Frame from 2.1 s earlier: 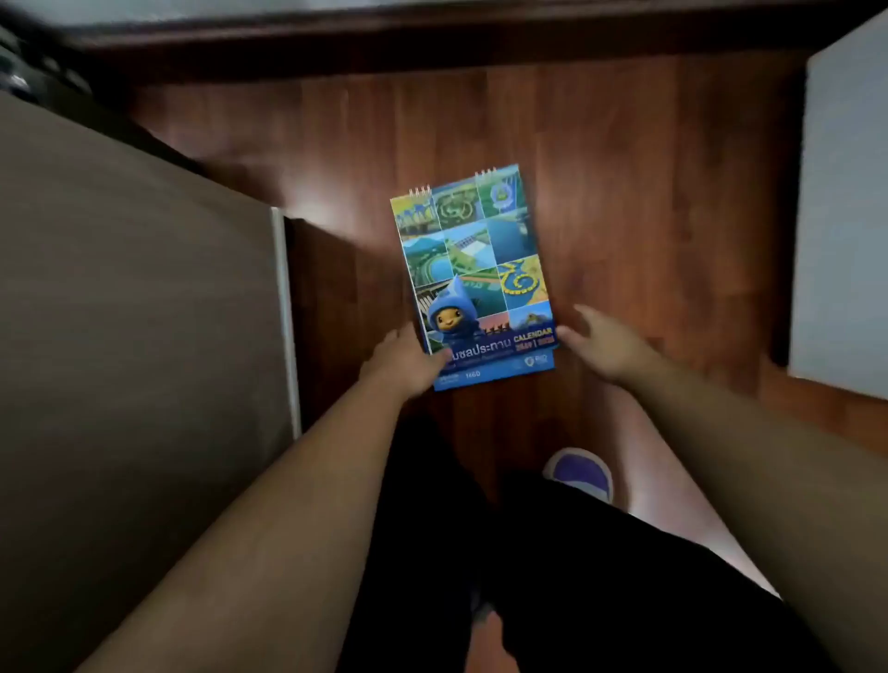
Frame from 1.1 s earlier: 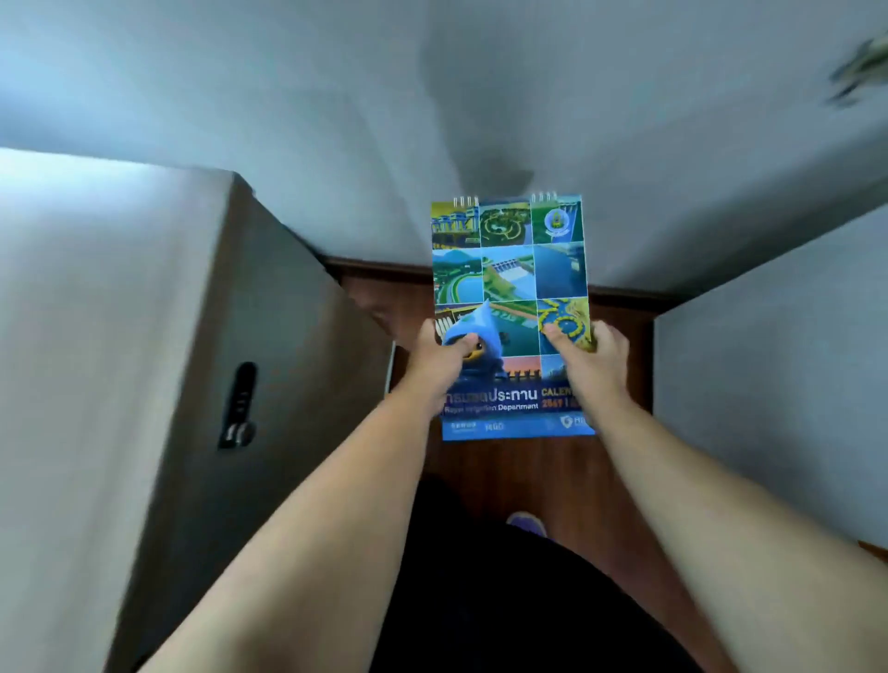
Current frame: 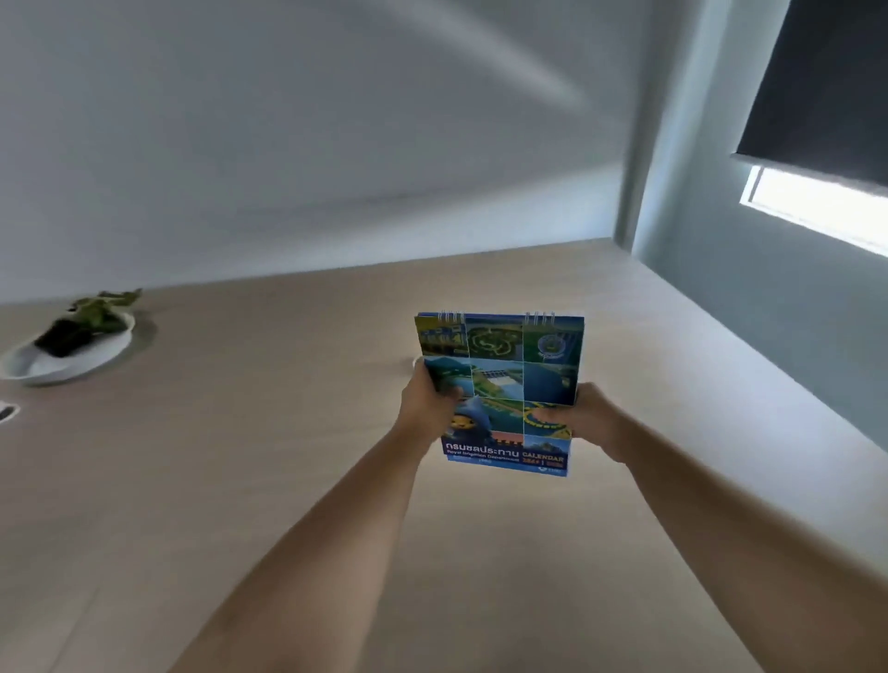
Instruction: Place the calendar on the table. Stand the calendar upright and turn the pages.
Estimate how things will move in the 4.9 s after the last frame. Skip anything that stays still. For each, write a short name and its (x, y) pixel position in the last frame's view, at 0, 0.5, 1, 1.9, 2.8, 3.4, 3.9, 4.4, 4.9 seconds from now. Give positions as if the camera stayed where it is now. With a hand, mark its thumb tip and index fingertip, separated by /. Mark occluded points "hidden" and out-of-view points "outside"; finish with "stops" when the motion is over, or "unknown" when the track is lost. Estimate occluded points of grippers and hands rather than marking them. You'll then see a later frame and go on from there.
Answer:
blue spiral-bound desk calendar: (502, 394) (474, 402) (487, 415) (506, 400) (504, 416) (499, 388) (499, 397) (508, 382) (504, 383)
left hand: (453, 394)/(446, 367) (455, 312)/(436, 322) (466, 324)/(464, 315) (484, 298)/(445, 325) (417, 292)/(434, 332) (442, 342)/(435, 340) (440, 340)/(430, 338) (453, 343)/(452, 338) (447, 332)/(442, 336)
right hand: (538, 422)/(538, 408) (486, 443)/(502, 446) (499, 454)/(493, 404) (538, 415)/(542, 411) (571, 361)/(569, 377) (559, 348)/(549, 342) (545, 393)/(551, 382) (594, 193)/(559, 218) (553, 349)/(553, 332)

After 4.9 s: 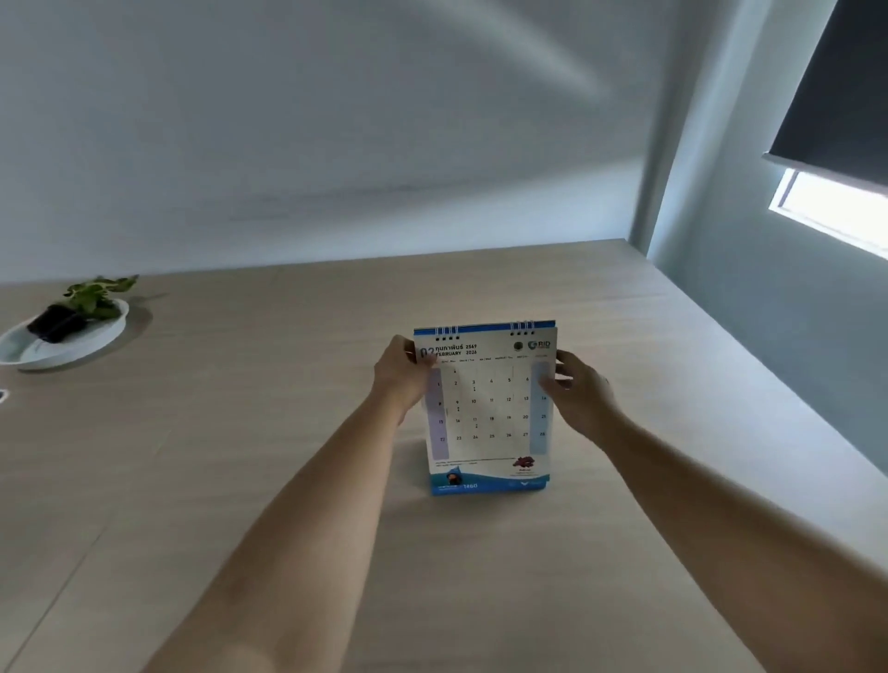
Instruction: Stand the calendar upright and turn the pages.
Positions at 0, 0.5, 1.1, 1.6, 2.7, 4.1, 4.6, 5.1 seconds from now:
blue spiral-bound desk calendar: (487, 408) (487, 409) (489, 407) (489, 407) (496, 407) (506, 432) (506, 433) (487, 408)
left hand: (428, 348)/(423, 353) (428, 351)/(422, 353) (409, 339)/(431, 355) (426, 362)/(436, 370) (407, 322)/(449, 350) (428, 417)/(449, 417) (427, 416)/(447, 417) (423, 370)/(440, 367)
right hand: (542, 374)/(545, 353) (540, 408)/(552, 367) (591, 277)/(554, 291) (547, 389)/(550, 351) (578, 294)/(561, 286) (568, 394)/(572, 407) (568, 401)/(582, 410) (586, 290)/(576, 281)

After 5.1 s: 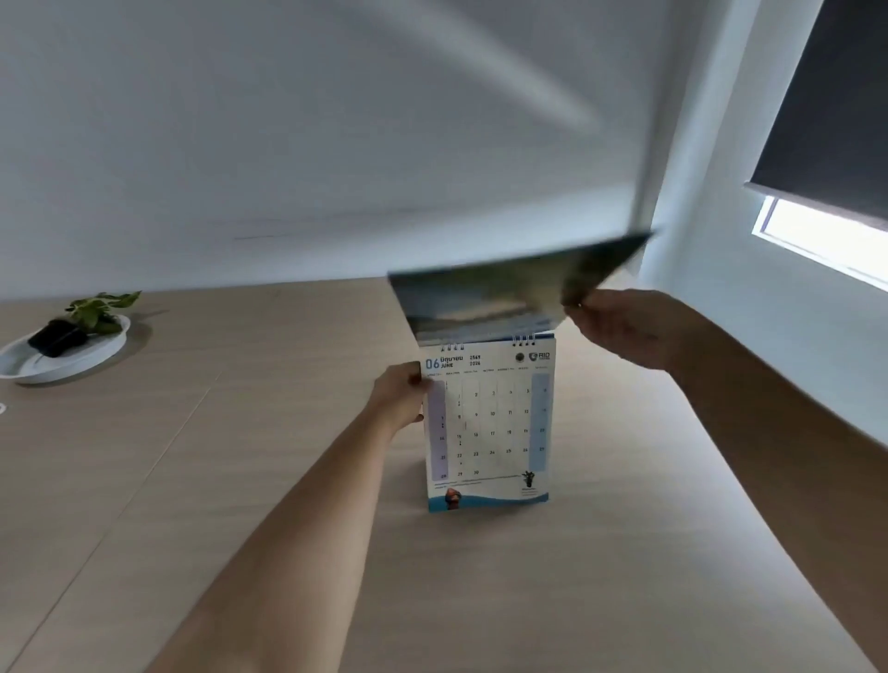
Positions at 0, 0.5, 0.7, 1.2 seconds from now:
left hand: (426, 381)/(442, 378) (425, 378)/(437, 382) (425, 381)/(435, 392) (441, 366)/(429, 375)
right hand: (581, 303)/(572, 295) (550, 322)/(544, 321) (543, 326)/(542, 360) (540, 324)/(524, 355)

